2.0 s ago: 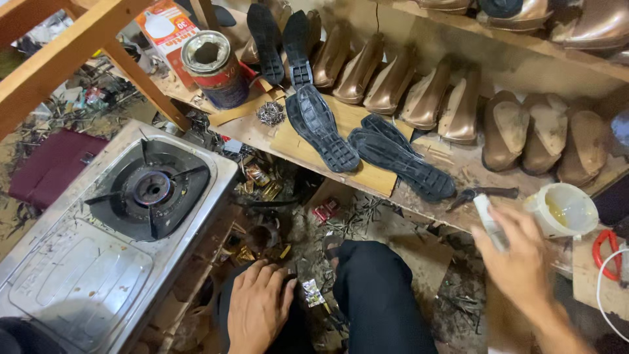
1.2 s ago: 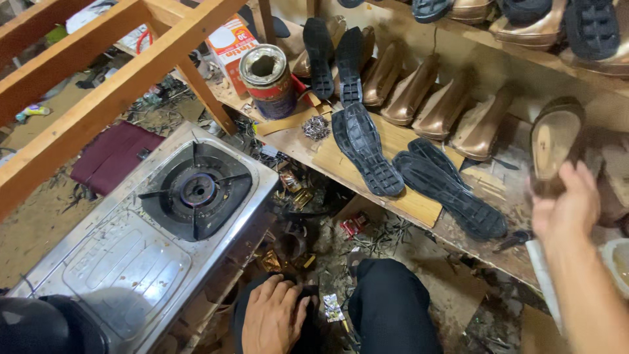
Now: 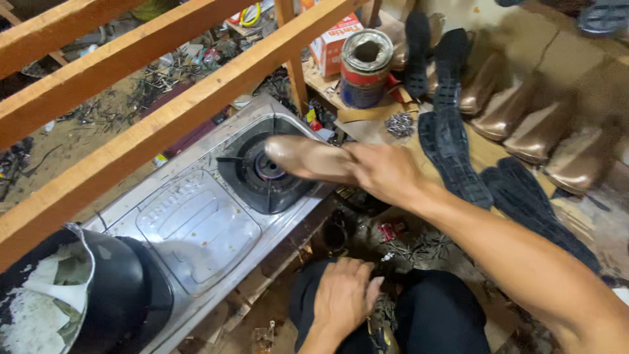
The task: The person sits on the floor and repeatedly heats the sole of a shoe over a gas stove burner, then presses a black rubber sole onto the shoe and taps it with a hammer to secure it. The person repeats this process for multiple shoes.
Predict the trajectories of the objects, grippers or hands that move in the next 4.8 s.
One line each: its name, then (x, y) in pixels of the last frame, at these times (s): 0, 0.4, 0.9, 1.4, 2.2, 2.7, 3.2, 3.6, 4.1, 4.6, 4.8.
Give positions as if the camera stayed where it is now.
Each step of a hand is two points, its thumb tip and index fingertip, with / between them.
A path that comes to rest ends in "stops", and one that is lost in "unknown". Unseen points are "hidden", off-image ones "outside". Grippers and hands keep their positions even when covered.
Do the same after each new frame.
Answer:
bronze shoe on a last: (316, 160) (182, 145) (346, 162) (210, 169) (386, 314) (405, 341) (408, 330) stops
black rubber sole: (459, 155) (459, 155) (459, 155) (459, 155) (459, 155) (464, 162) (375, 254) (321, 202) (272, 168) (251, 154) (276, 159)
left hand: (379, 281)/(369, 269) (370, 270)/(361, 266) (375, 269)/(364, 264) (376, 268)/(366, 263) (428, 333)/(412, 285) outside/(476, 337) (372, 246)/(367, 224) (322, 221)/(319, 202) (278, 190)/(262, 168) (235, 177)/(227, 166) (265, 180)/(259, 163)
right hand: (350, 162)/(345, 153) (230, 142)/(224, 126) (363, 156)/(358, 139) (246, 158)/(239, 145) (472, 225)/(470, 211) (485, 182)/(471, 164) (422, 273)/(415, 252) (362, 214)/(364, 204) (294, 167)/(302, 163) (320, 147)/(317, 131) (300, 172)/(297, 152)

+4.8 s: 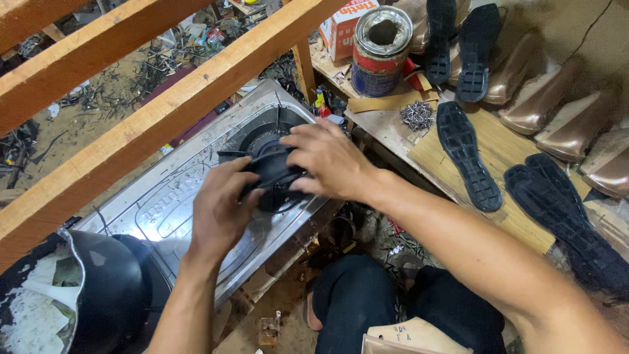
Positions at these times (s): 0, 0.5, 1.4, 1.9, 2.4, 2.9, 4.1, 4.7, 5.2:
bronze shoe on a last: (413, 339) (413, 339) outside outside outside outside outside outside (391, 350)
black rubber sole: (272, 170) (292, 136) outside outside outside outside outside outside outside
left hand: (260, 195)/(253, 177) (368, 289)/(362, 257) outside/(439, 328) outside/(423, 343) outside outside outside outside outside/(392, 349)
right hand: (298, 185)/(295, 163) (315, 149)/(329, 148) outside outside outside outside outside outside outside

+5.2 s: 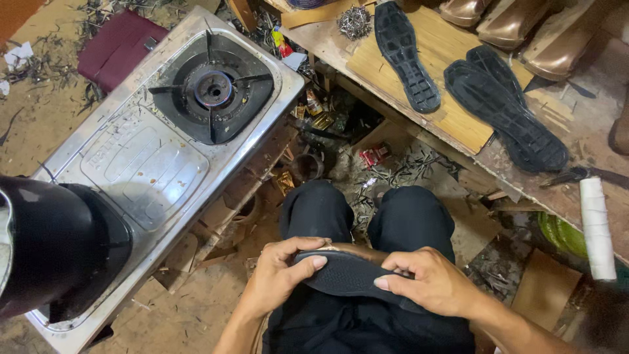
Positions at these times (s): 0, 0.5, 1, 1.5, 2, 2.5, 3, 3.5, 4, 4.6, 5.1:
bronze shoe on a last: (356, 264) (363, 270) (364, 266) (370, 267) (371, 261) (385, 267) (387, 254) (386, 250) (390, 267) (395, 297) (400, 300)
black rubber sole: (359, 277) (359, 287) (362, 282) (370, 286) (376, 281) (387, 284) (390, 265) (390, 258) (395, 275) (399, 308) (403, 311)
left hand: (321, 260)/(326, 244) (328, 269)/(323, 262) (332, 269)/(331, 260) (359, 280)/(346, 263) (357, 273)/(351, 261) (368, 266)/(360, 242) (387, 241)/(380, 226) (384, 227)/(368, 203) (390, 261)/(395, 219) (403, 280)/(400, 260) (402, 302)/(400, 276)
right hand: (381, 284)/(385, 282) (393, 309)/(397, 293) (398, 284)/(403, 281) (393, 285)/(400, 277) (406, 278)/(408, 240) (396, 265)/(399, 247) (397, 248)/(403, 233) (398, 243)/(403, 233) (403, 256)/(406, 240) (401, 290)/(412, 272) (399, 306)/(417, 296)

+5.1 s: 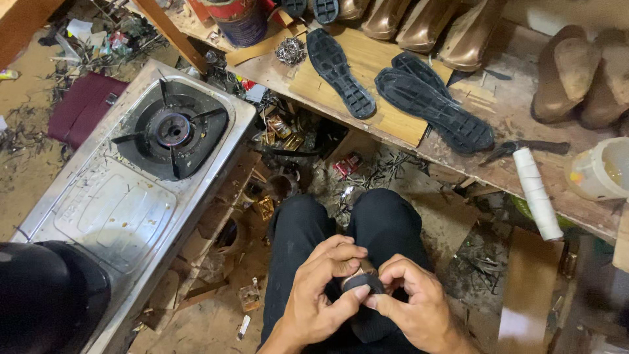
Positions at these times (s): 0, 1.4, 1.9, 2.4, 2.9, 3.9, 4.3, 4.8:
bronze shoe on a last: (362, 293) (341, 308) (328, 306) (318, 244) (314, 241) (353, 254) (354, 257) (354, 263)
black rubber sole: (366, 303) (344, 314) (330, 311) (319, 265) (315, 262) (362, 267) (366, 272) (368, 277)
left hand: (359, 293)/(353, 268) (346, 302)/(342, 287) (328, 303)/(323, 290) (293, 270)/(291, 251) (305, 266)/(299, 246) (358, 268)/(358, 233) (362, 271)/(365, 239) (364, 281)/(370, 245)
right hand: (367, 300)/(381, 287) (346, 309)/(356, 297) (334, 313)/(344, 292) (336, 272)/(340, 248) (327, 261)/(341, 255) (386, 270)/(388, 237) (401, 271)/(405, 261) (393, 280)/(388, 257)

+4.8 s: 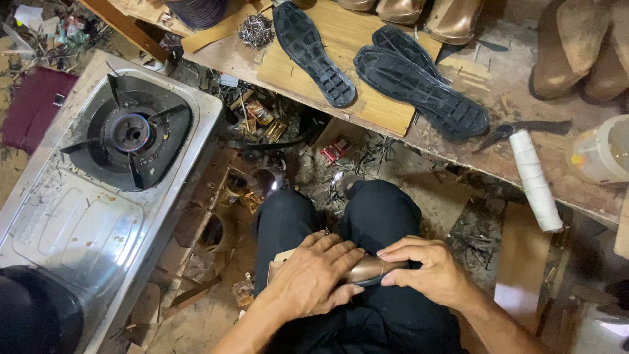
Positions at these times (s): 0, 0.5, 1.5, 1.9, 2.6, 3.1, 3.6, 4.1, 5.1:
bronze shoe on a last: (344, 269) (335, 269) (355, 276) (348, 276) (318, 300) (345, 305) (345, 296) (343, 275) outside
black rubber sole: (360, 283) (350, 285) (323, 283) (317, 283) (315, 300) (364, 298) (366, 289) (360, 268) outside
hammer with white-wrapped handle: (532, 170) (532, 170) (532, 170) (532, 170) (532, 170) (511, 208) (416, 306) (406, 250) (478, 334)
left hand: (355, 291)/(360, 250) (352, 295)/(355, 251) (332, 266)/(282, 192) (321, 269)/(295, 205) (285, 244)/(298, 225) (324, 232)/(332, 222) (338, 223)/(344, 223) (361, 248)/(344, 227) (383, 338)/(393, 317)
right hand: (387, 284)/(381, 258) (369, 285)/(371, 255) (378, 313)/(368, 263) (369, 315)/(361, 264) (413, 237)/(422, 216) (503, 202)/(523, 180) (392, 289)/(394, 271) (375, 227)/(385, 248) (442, 335)/(426, 322)

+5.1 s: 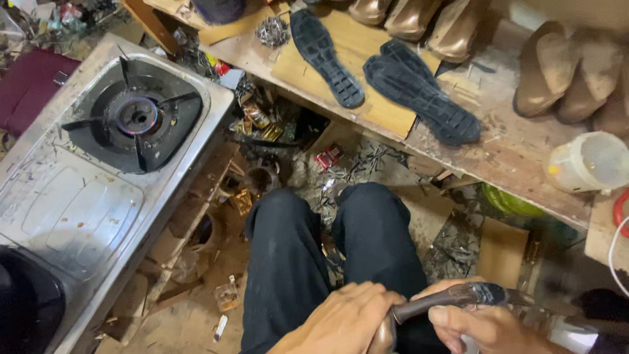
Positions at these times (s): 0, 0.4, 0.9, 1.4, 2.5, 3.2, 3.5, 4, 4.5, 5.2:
bronze shoe on a last: (381, 336) (366, 311) (397, 323) (388, 285) (344, 280) (345, 295) (351, 292) (355, 283) (350, 276) (347, 263)
black rubber sole: (394, 336) (381, 308) hidden hidden (367, 276) (364, 289) (372, 286) (376, 278) (373, 271) (371, 259)
hammer with white-wrapped handle: (468, 320) (471, 341) (479, 329) (487, 349) (413, 330) (427, 324) (420, 311) (429, 285) (427, 282) (428, 258)
left hand: (384, 322)/(394, 301) (386, 338)/(383, 260) outside/(396, 262) (358, 312)/(379, 289) (333, 275)/(369, 292) (329, 259)/(336, 239) (350, 239)/(359, 233) (358, 241)/(365, 236) (358, 239)/(364, 236) (356, 247)/(362, 227)
right hand: (436, 322)/(420, 313) (428, 337)/(426, 305) (448, 313)/(442, 272) (450, 333)/(462, 289) (397, 306)/(393, 302) (413, 310)/(401, 303) (409, 291)/(400, 288) (408, 288)/(397, 287) (407, 285)/(403, 280) (413, 271)/(392, 253)

